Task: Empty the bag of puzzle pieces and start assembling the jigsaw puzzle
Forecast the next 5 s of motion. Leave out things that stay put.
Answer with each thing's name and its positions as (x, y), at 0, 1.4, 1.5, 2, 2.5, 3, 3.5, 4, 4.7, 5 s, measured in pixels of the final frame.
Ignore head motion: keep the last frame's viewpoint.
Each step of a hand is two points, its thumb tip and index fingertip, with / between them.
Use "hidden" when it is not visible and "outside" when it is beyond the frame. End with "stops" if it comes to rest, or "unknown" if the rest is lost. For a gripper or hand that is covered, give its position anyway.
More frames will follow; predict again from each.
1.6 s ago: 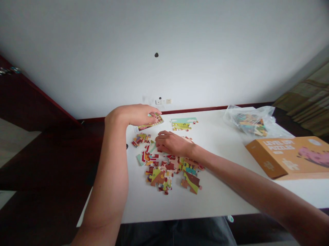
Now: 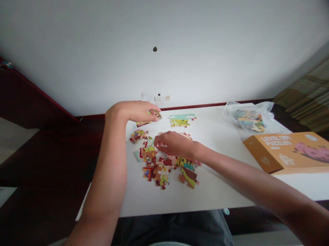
yellow-green puzzle piece: hidden hidden hidden hidden hidden (173, 157) (172, 157) (171, 121) (188, 123) (189, 123)
mint-edged puzzle piece: hidden (167, 148) (167, 148) (169, 148) (148, 153) hidden hidden hidden hidden hidden
left hand: (158, 122)/(160, 115) (157, 120)/(160, 114) (157, 120)/(160, 114) (157, 121)/(160, 114) (157, 121)/(160, 115) (158, 122)/(161, 116) (159, 122)/(162, 115) (163, 124)/(166, 116) (179, 130)/(183, 122) (179, 130)/(183, 122)
right hand: (160, 147)/(156, 147) (164, 146)/(158, 143) (167, 143)/(162, 139) (172, 153)/(167, 147) (174, 165)/(167, 155) (160, 151)/(153, 146) (175, 160)/(168, 152) (172, 126)/(174, 125) (196, 123)/(196, 120) (196, 126)/(193, 120)

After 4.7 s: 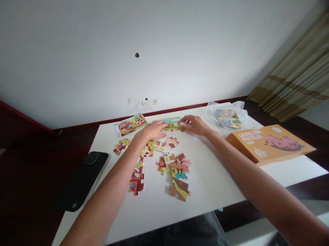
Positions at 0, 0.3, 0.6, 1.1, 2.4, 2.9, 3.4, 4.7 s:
left hand: (165, 135)/(169, 126) (165, 135)/(169, 126) (165, 135)/(168, 126) (165, 135)/(168, 126) (165, 134)/(170, 127) (161, 144)/(167, 143) (167, 152)/(169, 145) (150, 135)/(149, 135)

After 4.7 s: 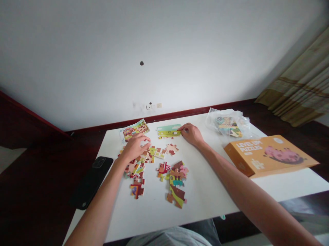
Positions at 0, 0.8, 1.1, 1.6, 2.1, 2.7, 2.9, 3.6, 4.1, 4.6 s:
brown puzzle piece with lime stripe: (176, 196) (174, 183) (165, 155) (163, 145) (164, 149) (172, 140) (178, 132) (175, 131) (161, 167) (161, 167)
puzzle piece with teal patch: (177, 182) (177, 182) (177, 182) (177, 182) (177, 182) (177, 182) (169, 156) (148, 135) (153, 141) (162, 137)
left hand: (150, 143)/(151, 142) (176, 180)/(173, 173) (170, 162)/(170, 160) (162, 145)/(156, 148) (154, 141)/(148, 147) (162, 150)/(161, 148) (171, 162)/(169, 150) (145, 134)/(143, 131) (152, 138)/(151, 137) (153, 138)/(151, 139)
right hand: (183, 131)/(179, 130) (183, 131)/(179, 131) (183, 131)/(179, 131) (164, 151)/(162, 145) (165, 149)/(170, 152) (172, 138)/(171, 137) (179, 129)/(178, 128) (175, 129)/(173, 129) (176, 130)/(176, 130) (168, 137)/(165, 133)

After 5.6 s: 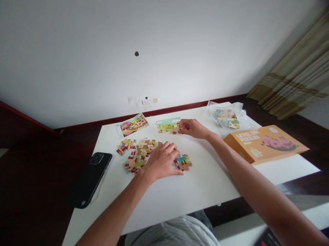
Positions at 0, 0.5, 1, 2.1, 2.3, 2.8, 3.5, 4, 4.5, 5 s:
puzzle piece with teal patch: (182, 161) (169, 139) (191, 166) stops
cream and brown puzzle piece: (180, 128) (181, 125) (184, 147) (183, 165) stops
lime and cream puzzle piece: hidden hidden hidden (157, 145) (158, 144) (163, 139) (171, 162) stops
left hand: (184, 175)/(180, 158) (168, 147)/(167, 138) (172, 155)/(169, 153) (153, 154)/(152, 141) (153, 154)/(152, 142) (157, 148)/(157, 136) (143, 139)/(144, 141) (145, 144)/(150, 142) (143, 144)/(145, 144) (142, 144)/(144, 143)
right hand: (178, 132)/(182, 130) (182, 122)/(181, 121) (185, 146)/(179, 144) (165, 145)/(159, 137) (164, 151)/(160, 142) (167, 137)/(164, 137) (158, 147)/(157, 143) (154, 149)/(149, 141) (156, 150)/(150, 146) (154, 152)/(155, 144)

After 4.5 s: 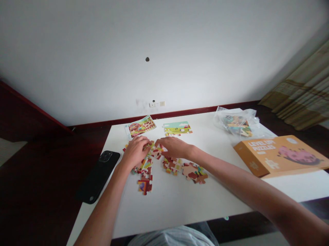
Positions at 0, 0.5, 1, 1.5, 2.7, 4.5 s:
red and cream patterned puzzle piece: (159, 149) (161, 148) (179, 133) (191, 138) (189, 134) (184, 134)
left hand: (150, 145)/(152, 145) (149, 145)/(151, 145) (150, 145)/(152, 145) (168, 140)/(172, 139) (181, 144)/(179, 131) (147, 130)/(149, 126)
right hand: (162, 152)/(156, 147) (161, 154)/(162, 146) (180, 132)/(175, 130) (194, 132)/(196, 134) (191, 136)/(186, 131) (180, 135)/(175, 132)

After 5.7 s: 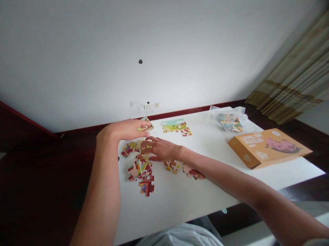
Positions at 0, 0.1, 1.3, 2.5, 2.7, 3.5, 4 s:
red and yellow puzzle piece: hidden hidden (145, 163) (178, 129) (180, 129) (179, 132) (179, 133)
left hand: (149, 134)/(153, 127) (149, 134)/(152, 127) (149, 135)/(151, 128) (159, 140)/(160, 132) (160, 142)/(162, 133) (171, 146)/(177, 133) (171, 144)/(176, 133)
right hand: (149, 159)/(141, 155) (149, 159)/(143, 155) (145, 177)/(138, 165) (185, 133)/(173, 127) (186, 130)/(176, 126) (181, 133)/(180, 131) (180, 134)/(183, 131)

